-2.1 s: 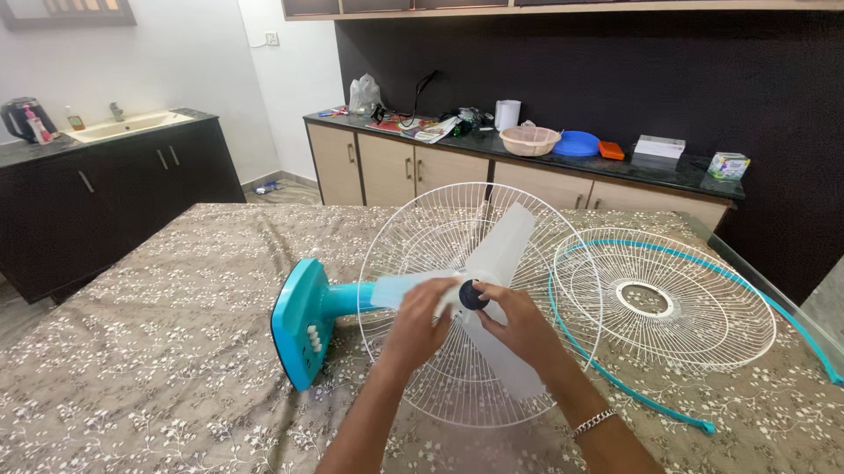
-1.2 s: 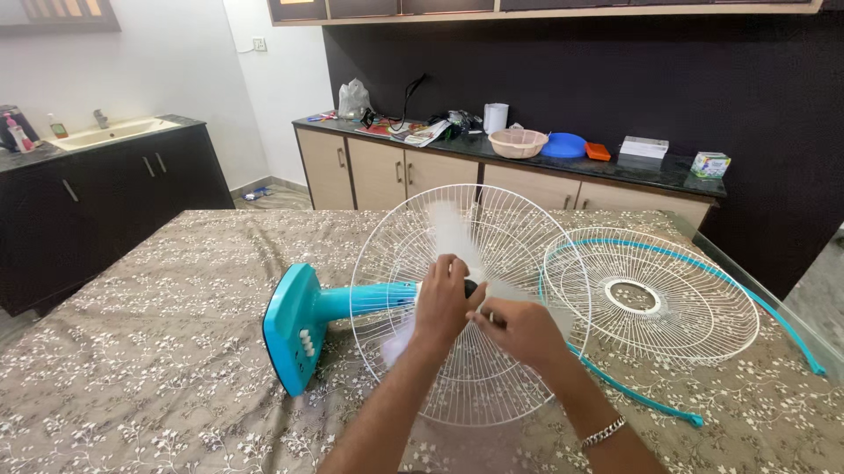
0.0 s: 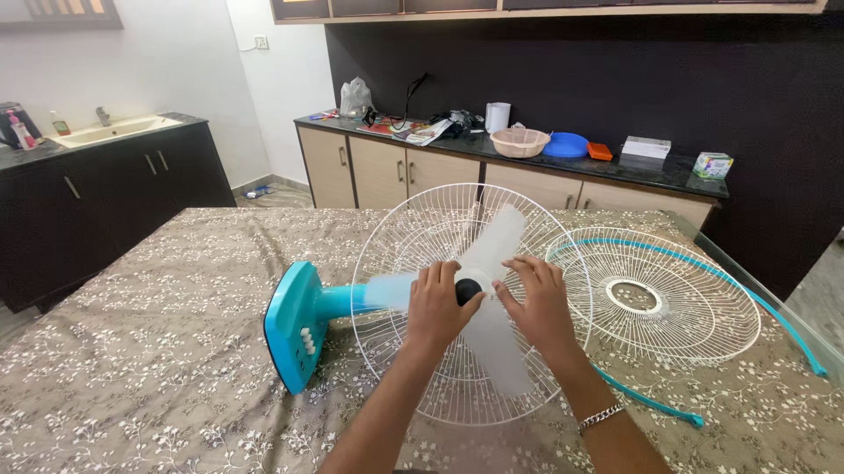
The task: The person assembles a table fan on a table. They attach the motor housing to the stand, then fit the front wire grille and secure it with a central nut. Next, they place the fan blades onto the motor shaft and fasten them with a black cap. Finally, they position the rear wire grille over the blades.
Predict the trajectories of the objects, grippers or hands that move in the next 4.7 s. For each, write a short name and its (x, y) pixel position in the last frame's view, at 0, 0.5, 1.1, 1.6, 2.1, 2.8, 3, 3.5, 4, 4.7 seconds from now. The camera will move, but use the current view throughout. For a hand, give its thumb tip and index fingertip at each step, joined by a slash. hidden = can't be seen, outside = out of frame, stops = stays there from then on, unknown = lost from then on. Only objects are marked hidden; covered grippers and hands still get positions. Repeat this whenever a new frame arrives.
left hand: (480, 297)/(456, 269) (486, 297)/(476, 282) (475, 303)/(451, 272) (493, 293)/(474, 264) (463, 308)/(461, 286) (465, 305)/(469, 279) (467, 308)/(473, 277) (483, 304)/(462, 286) (475, 304)/(476, 274) (482, 310)/(475, 282)
right hand: (495, 287)/(506, 266) (495, 282)/(510, 250) (497, 274)/(508, 252) (511, 270)/(522, 267) (494, 274)/(510, 250) (476, 316)/(490, 318) (494, 283)/(503, 269) (472, 336)/(475, 348) (490, 289)/(497, 281) (492, 333)/(491, 337)

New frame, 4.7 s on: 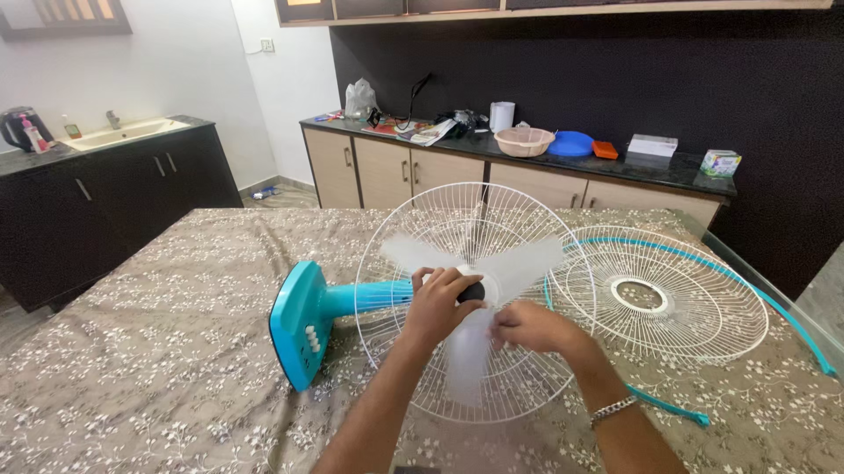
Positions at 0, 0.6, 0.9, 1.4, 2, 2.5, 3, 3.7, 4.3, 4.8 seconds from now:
left hand: (483, 308)/(477, 281) (467, 306)/(477, 277) (481, 302)/(471, 284) (485, 306)/(470, 278) (470, 301)/(475, 281) (476, 299)/(467, 282) (470, 306)/(477, 279) (476, 302)/(471, 284) (478, 296)/(467, 281) (468, 295)/(449, 279)
right hand: (493, 332)/(492, 336) (508, 276)/(509, 261) (511, 301)/(505, 303) (491, 315)/(487, 318) (493, 321)/(494, 319) (453, 329)/(448, 332) (510, 268)/(508, 246) (507, 312)/(500, 321) (479, 334)/(474, 332) (484, 337)/(487, 340)

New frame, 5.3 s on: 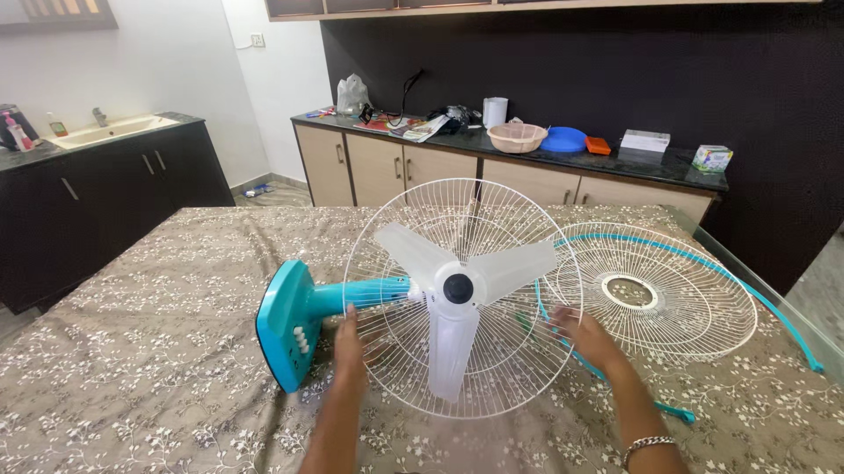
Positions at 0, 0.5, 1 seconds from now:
translucent white three-blade fan rotor: (456, 284) (450, 276) (392, 214)
black blade cap: (458, 288) (450, 276) (386, 214)
teal table fan body with attached white grille: (361, 294) (357, 286) (335, 264)
left hand: (349, 310)/(356, 313) (340, 298)/(367, 300) (303, 289)/(326, 277)
right hand: (559, 308)/(558, 310) (553, 297)/(540, 301) (554, 257)/(537, 254)

